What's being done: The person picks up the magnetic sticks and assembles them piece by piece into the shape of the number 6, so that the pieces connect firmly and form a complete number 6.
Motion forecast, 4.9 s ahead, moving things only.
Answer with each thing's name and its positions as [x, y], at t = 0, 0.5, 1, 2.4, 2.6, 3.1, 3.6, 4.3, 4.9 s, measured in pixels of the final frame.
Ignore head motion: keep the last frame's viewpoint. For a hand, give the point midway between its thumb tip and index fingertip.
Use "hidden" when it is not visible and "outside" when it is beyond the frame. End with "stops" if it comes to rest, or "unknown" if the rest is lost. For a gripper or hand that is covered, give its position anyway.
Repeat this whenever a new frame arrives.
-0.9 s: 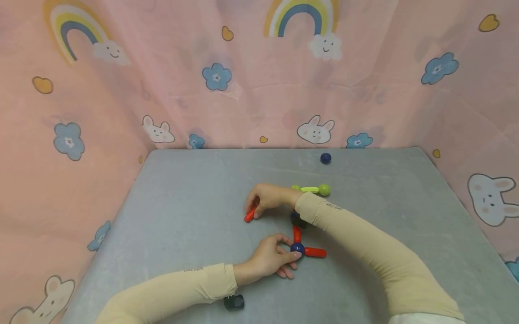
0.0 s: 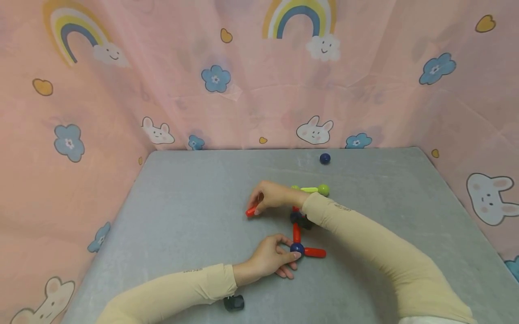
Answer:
red magnetic stick: [253, 212] [279, 209] [315, 212] [334, 239] stops
left hand: [305, 249] [304, 250] [298, 230] [333, 218] stops
right hand: [259, 212] [285, 210] [322, 213] [339, 236] [339, 236] [339, 236] [338, 235] [338, 235] [343, 225]

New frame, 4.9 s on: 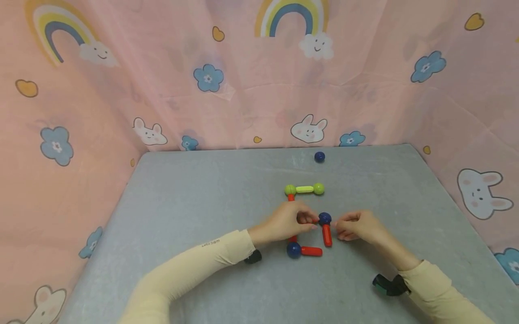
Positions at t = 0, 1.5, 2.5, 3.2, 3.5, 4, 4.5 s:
dark blue magnetic ball: [319, 157] [320, 157] [322, 157] [335, 199] [340, 231] [335, 253] [332, 255]
left hand: [323, 224] [313, 250] stops
right hand: [338, 223] [326, 154] [328, 156] [342, 197] [346, 228] [341, 248] [338, 250]

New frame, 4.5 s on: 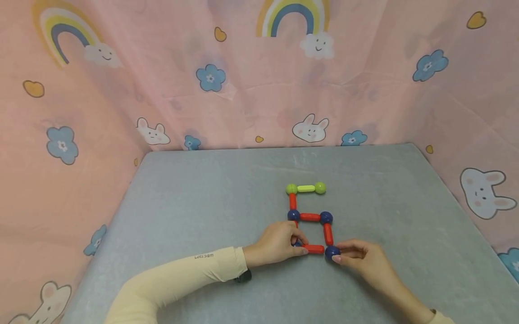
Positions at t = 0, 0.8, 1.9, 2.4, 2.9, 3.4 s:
left hand: [314, 248] [315, 249] [335, 219] stops

